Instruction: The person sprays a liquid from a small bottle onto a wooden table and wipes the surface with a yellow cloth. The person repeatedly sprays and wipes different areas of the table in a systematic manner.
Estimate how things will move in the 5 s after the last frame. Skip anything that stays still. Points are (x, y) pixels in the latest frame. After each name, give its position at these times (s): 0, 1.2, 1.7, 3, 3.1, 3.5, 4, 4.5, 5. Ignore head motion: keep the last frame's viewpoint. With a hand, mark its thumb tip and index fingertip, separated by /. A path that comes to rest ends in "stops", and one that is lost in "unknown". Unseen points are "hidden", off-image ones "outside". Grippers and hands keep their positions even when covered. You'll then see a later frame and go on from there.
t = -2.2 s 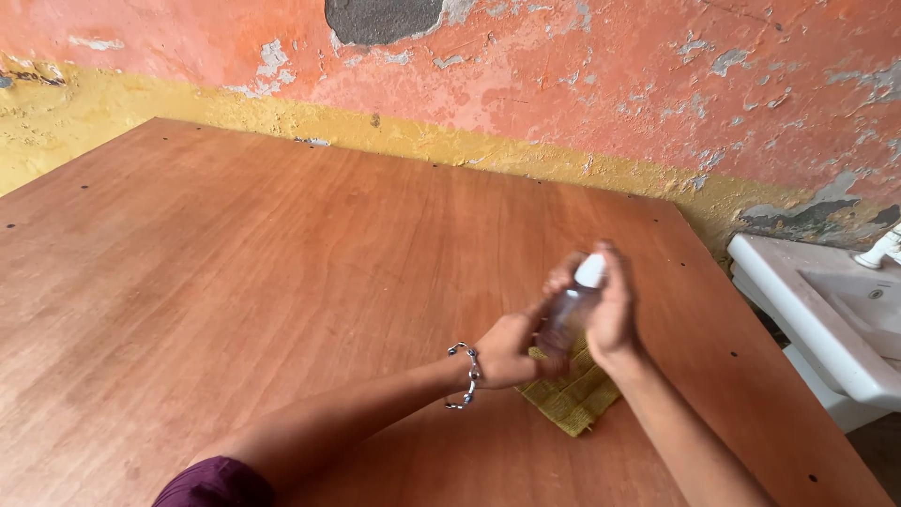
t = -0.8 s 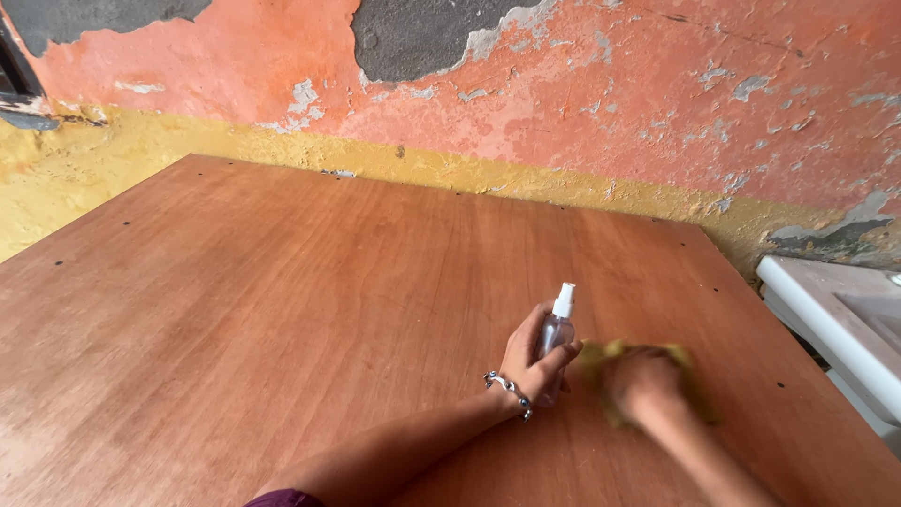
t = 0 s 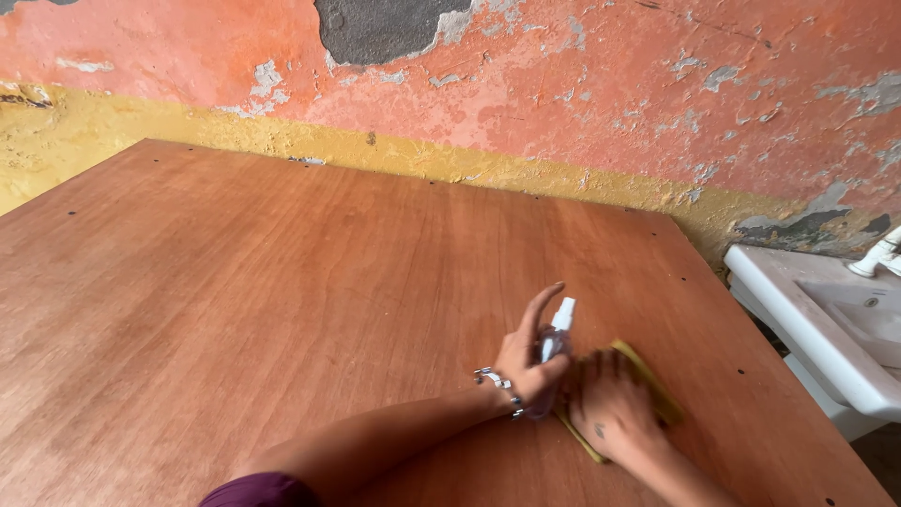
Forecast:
small clear spray bottle with white nozzle: (550, 358) (625, 384) (630, 386) (668, 390) (665, 388) (730, 458) (757, 436) (753, 444) (745, 437)
yellow cloth: (615, 400) (690, 295) (584, 292) (705, 297) (706, 310) (806, 442) (742, 327) (770, 391) (738, 349)
left hand: (558, 358)/(555, 280) (643, 380)/(639, 320) (644, 381)/(640, 324) (685, 384)/(678, 330) (686, 383)/(681, 327) (762, 450)/(751, 384) (782, 430)/(762, 361) (779, 440)/(762, 373) (773, 433)/(755, 366)
right hand: (578, 390)/(596, 358) (663, 278)/(691, 280) (563, 296)/(567, 261) (692, 281)/(738, 290) (703, 295)/(736, 304) (801, 422)/(857, 410) (737, 311)/(775, 327) (767, 377)/(793, 393) (740, 343)/(774, 356)

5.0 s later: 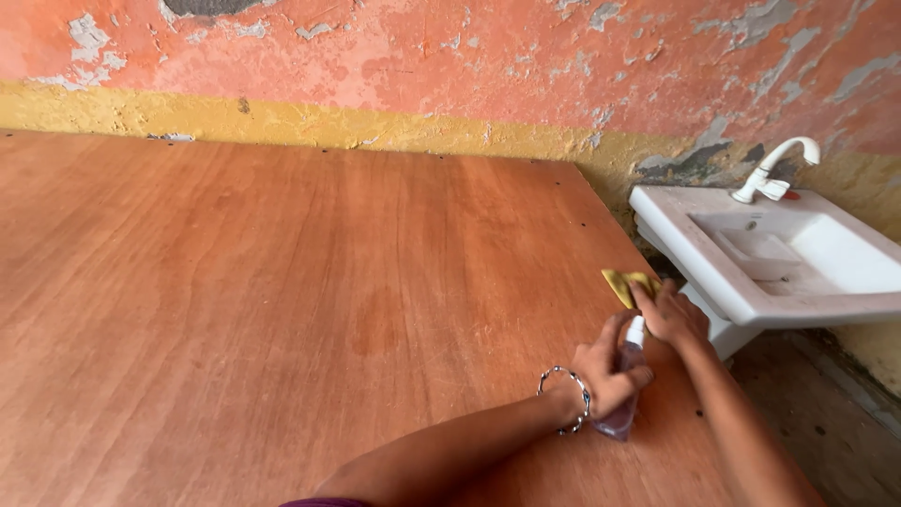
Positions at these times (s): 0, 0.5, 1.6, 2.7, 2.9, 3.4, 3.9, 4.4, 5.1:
small clear spray bottle with white nozzle: (624, 379) (587, 412) (481, 451) (426, 356) (420, 352) (416, 345) (413, 350) (420, 347) (420, 347)
yellow cloth: (633, 290) (769, 471) outside (529, 357) (526, 416) (530, 294) (438, 279) (475, 304) (499, 301)
left hand: (646, 373)/(634, 309) (606, 412)/(605, 339) (494, 451)/(514, 368) (440, 342)/(420, 278) (433, 339)/(411, 272) (427, 331)/(408, 270) (427, 335)/(407, 269) (429, 338)/(413, 272) (433, 338)/(421, 275)
right hand: (635, 284)/(667, 292) (768, 501)/(781, 443) outside/(596, 499) (500, 352)/(529, 303) (489, 410)/(517, 363) (507, 284)/(547, 295) (436, 293)/(436, 260) (453, 287)/(474, 282) (483, 303)/(496, 291)

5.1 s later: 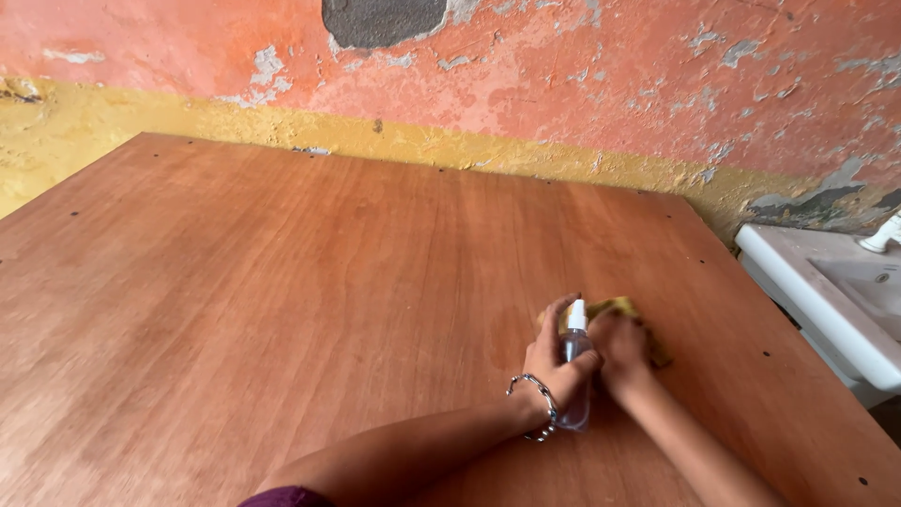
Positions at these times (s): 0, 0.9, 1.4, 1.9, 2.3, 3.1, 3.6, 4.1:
small clear spray bottle with white nozzle: (574, 366) (441, 373) (336, 403) (275, 408) (232, 415) (275, 460) (299, 441) (355, 422)
yellow cloth: (611, 331) (378, 310) (481, 265) (253, 370) (395, 262) (390, 373) (426, 314) (445, 288)
left hand: (591, 359)/(574, 298) (461, 371)/(445, 292) (351, 398)/(349, 316) (300, 407)/(289, 310) (251, 402)/(235, 319) (288, 464)/(300, 364) (312, 435)/(311, 347) (369, 413)/(368, 333)
right hand: (596, 332)/(607, 321) (363, 330)/(367, 275) (452, 267)/(489, 228) (263, 411)/(248, 338) (366, 267)/(392, 223) (378, 393)/(364, 333) (399, 323)/(414, 271) (411, 285)/(442, 245)

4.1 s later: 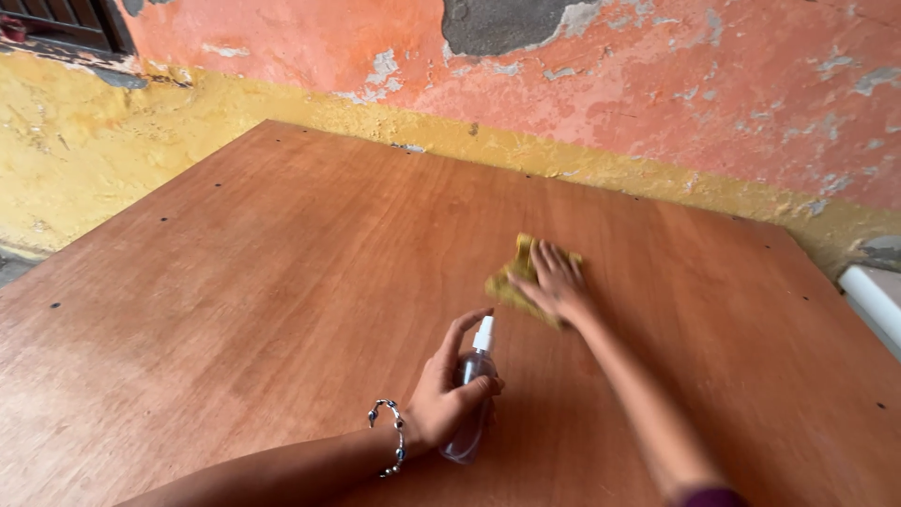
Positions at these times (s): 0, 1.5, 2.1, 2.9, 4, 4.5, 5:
small clear spray bottle with white nozzle: (472, 389) (437, 333) (428, 342) (431, 343) (441, 339) (437, 334) (436, 333)
yellow cloth: (536, 282) (659, 350) (486, 294) (395, 283) (401, 288) (621, 335) (427, 288)
left hand: (485, 383)/(485, 313) (448, 326)/(438, 266) (435, 336)/(428, 278) (448, 340)/(440, 266) (470, 347)/(450, 266) (469, 341)/(441, 263) (469, 335)/(441, 261)
right hand: (507, 275)/(536, 240) (627, 342)/(658, 317) (452, 301)/(480, 258) (366, 295)/(394, 245) (391, 312)/(401, 259) (594, 334)/(615, 290) (414, 300)/(426, 260)

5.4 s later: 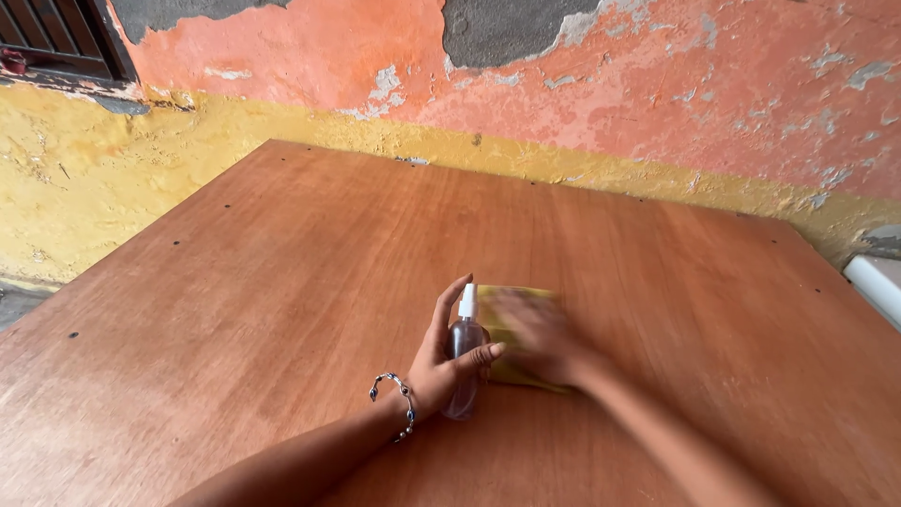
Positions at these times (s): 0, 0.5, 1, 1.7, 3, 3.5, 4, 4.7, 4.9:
small clear spray bottle with white nozzle: (463, 352) (464, 359) (451, 379) (453, 377) (460, 379) stops
yellow cloth: (521, 337) (594, 342) (504, 348) (407, 302) (493, 338) (574, 345) (428, 319) (572, 340) (438, 305)
left hand: (497, 348)/(466, 278) (483, 325)/(497, 313) (462, 315)/(468, 364) (465, 312)/(474, 369) (484, 337)/(507, 349) (487, 331)/(510, 345) (485, 336)/(504, 348) stops
right hand: (498, 342)/(495, 297) (561, 345)/(583, 300) (485, 371)/(483, 307) (384, 313)/(401, 263) (478, 349)/(465, 303) (543, 364)/(558, 301) (411, 338)/(409, 280) (557, 345)/(548, 294) (423, 321)/(428, 268)

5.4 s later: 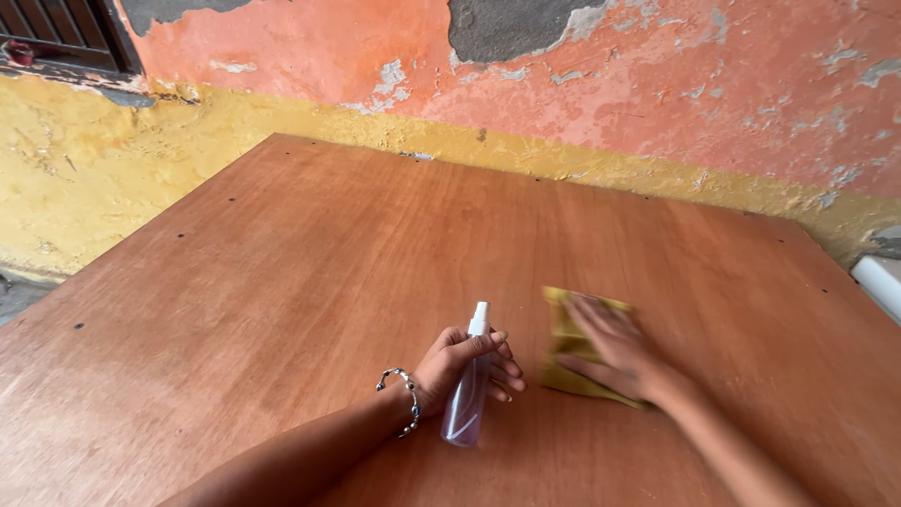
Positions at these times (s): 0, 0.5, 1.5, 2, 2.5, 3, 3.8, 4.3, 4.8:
yellow cloth: (591, 346) (520, 307) (613, 352) (425, 292) (551, 316) (558, 338) (534, 301) (550, 323) (522, 389)
left hand: (499, 333)/(504, 356) (504, 337)/(500, 357) (504, 336)/(499, 358) (496, 336)/(497, 353) (507, 349)/(501, 365) stops
right hand: (564, 360)/(575, 300) (481, 309)/(501, 264) (584, 353)/(613, 314) (395, 308)/(425, 249) (524, 321)/(539, 275) (531, 351)/(541, 292) (500, 309)/(531, 263) (517, 326)/(535, 273) (507, 406)/(503, 368)

